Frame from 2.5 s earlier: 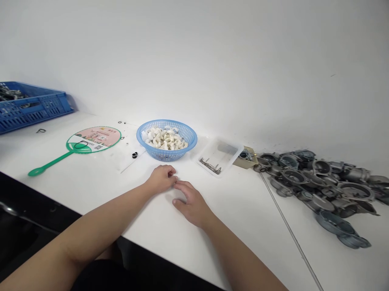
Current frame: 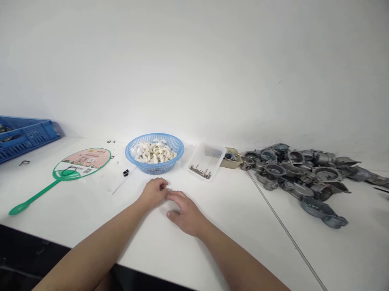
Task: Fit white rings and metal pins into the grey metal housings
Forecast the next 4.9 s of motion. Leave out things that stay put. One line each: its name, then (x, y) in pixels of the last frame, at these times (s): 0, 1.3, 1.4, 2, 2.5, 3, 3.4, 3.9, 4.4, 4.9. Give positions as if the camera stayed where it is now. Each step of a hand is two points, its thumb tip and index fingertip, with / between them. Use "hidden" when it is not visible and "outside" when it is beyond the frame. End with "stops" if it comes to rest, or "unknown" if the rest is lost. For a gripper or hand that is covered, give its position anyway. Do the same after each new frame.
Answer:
right hand: (170, 214)/(164, 198) (168, 213)/(164, 199) (168, 213)/(164, 199) (169, 213)/(164, 198) (169, 213)/(164, 198) (169, 213)/(164, 198) (169, 209)/(164, 197) (169, 206)/(164, 194) stops

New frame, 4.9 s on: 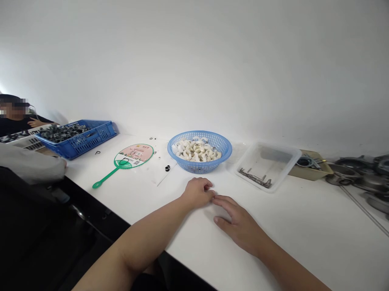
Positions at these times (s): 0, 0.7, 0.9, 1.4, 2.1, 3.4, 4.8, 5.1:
left hand: (213, 192)/(213, 187) (213, 192)/(213, 188) (213, 192)/(213, 188) (213, 192)/(212, 188) (214, 192)/(213, 188) (210, 186)/(202, 172) stops

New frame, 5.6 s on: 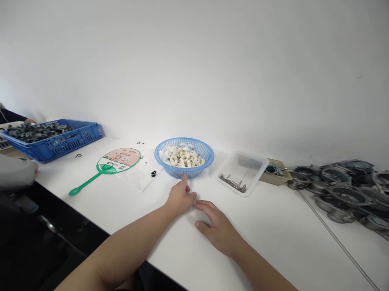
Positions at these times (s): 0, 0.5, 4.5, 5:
right hand: (198, 221)/(192, 205) (199, 221)/(192, 205) (197, 231)/(198, 208) (380, 205)/(322, 206)

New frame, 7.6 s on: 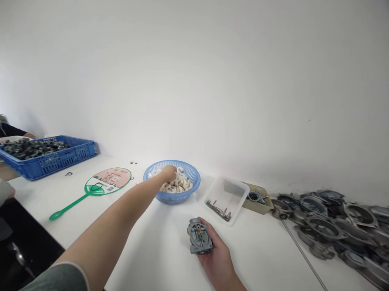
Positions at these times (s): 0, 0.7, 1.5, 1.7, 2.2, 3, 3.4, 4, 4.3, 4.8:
grey metal housing: (199, 236) (194, 241) (196, 237) (195, 236) (194, 231) (190, 228) (190, 231) stops
white plastic ring: hidden (189, 220) (194, 235) (191, 234) (190, 232) (186, 228) (185, 227) (184, 230) (184, 230) (186, 227)
left hand: (179, 170)/(178, 169) (184, 220)/(192, 209) (194, 243)/(193, 238) (192, 242)/(190, 222) (193, 240)/(192, 222) (191, 235)/(184, 213) (190, 235)/(185, 213) (186, 240)/(190, 221) (186, 239)/(190, 222) (188, 235)/(189, 214)
right hand: (206, 223)/(201, 218) (201, 226)/(197, 221) (203, 226)/(201, 220) (203, 227)/(202, 221) (199, 228)/(204, 226) (195, 230)/(202, 227) (190, 232)/(197, 231) (191, 239)/(194, 244) (193, 234)/(198, 231) (193, 230)/(194, 222)

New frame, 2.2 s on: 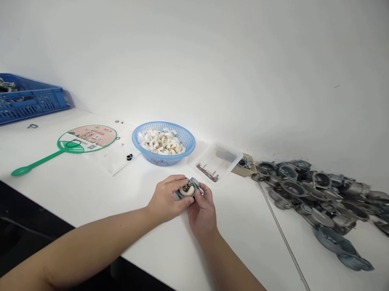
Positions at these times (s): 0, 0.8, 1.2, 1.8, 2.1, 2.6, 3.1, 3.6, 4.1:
grey metal housing: (190, 189) (186, 187) (186, 188) (183, 190) (183, 190) (182, 188) stops
white plastic ring: (187, 190) (182, 186) (181, 186) (180, 188) (180, 188) (182, 185) stops
left hand: (189, 197)/(190, 182) (186, 192)/(180, 173) (186, 192)/(181, 173) (181, 196)/(187, 180) (182, 196)/(187, 181) (184, 193)/(186, 174) (185, 194)/(185, 170) (186, 193)/(185, 174) (182, 192)/(184, 181)
right hand: (197, 188)/(200, 185) (192, 189)/(198, 186) (187, 190)/(192, 189) (187, 196)/(187, 199) (189, 191)/(192, 188) (189, 188)/(189, 181) stops

